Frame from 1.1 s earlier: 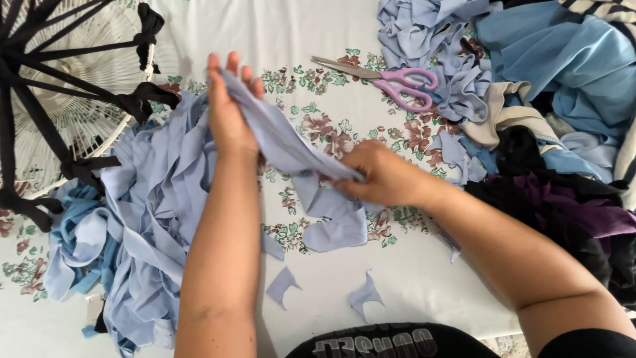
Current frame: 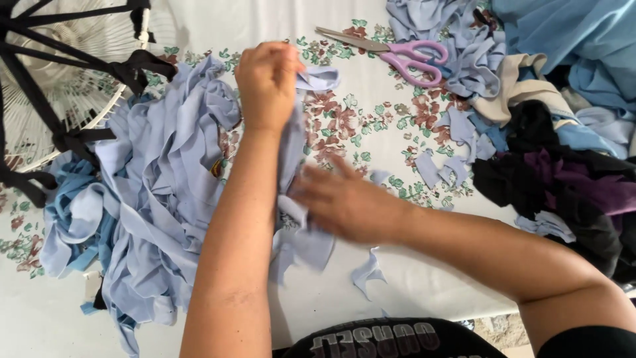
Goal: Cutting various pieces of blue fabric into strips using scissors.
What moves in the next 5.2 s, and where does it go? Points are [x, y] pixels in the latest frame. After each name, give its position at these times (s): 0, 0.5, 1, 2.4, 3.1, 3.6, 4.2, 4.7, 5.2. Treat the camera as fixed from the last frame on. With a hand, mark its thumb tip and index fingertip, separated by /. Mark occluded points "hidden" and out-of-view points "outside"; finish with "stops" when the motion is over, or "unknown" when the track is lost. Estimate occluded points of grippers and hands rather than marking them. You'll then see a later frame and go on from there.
long light blue fabric strip: [294, 184] [281, 188] [279, 188] hidden hidden hidden hidden hidden hidden
crumpled light blue fabric piece: [419, 20] [419, 20] [419, 20] [419, 20] [419, 20] [410, 14] [328, 42] [320, 68] [321, 87]
left hand: [303, 57]/[300, 68] outside outside [286, 23]/[288, 24] [291, 30]/[293, 29] [291, 25]/[293, 26] [310, 41]/[322, 34] [319, 56]/[323, 41] [335, 71]/[333, 55]
right hand: [314, 223]/[293, 194] [281, 190]/[271, 129] [280, 202]/[261, 183] [299, 272]/[270, 249] [294, 221]/[283, 212] [397, 37]/[404, 31] [324, 96]/[310, 86] [384, 39]/[384, 27] [363, 103]/[373, 94]

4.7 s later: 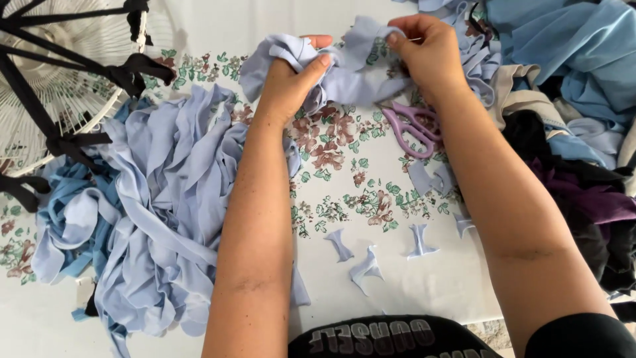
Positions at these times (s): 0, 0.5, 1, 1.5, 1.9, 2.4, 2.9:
crumpled light blue fabric piece: [328, 72] [327, 92] [331, 89] [315, 90] [326, 80] [364, 77] [365, 75]
left hand: [326, 60]/[330, 45] [341, 75]/[340, 59] [367, 109]/[359, 64] [285, 49]/[301, 34] [284, 42]/[311, 30] [342, 79]/[357, 42] [271, 37]/[274, 27]
right hand: [389, 44]/[390, 33] [368, 107]/[379, 99] [396, 78]/[399, 73] [393, 82]/[396, 65] [400, 89]/[401, 73] [393, 94]/[384, 76] [437, 70]/[436, 70]

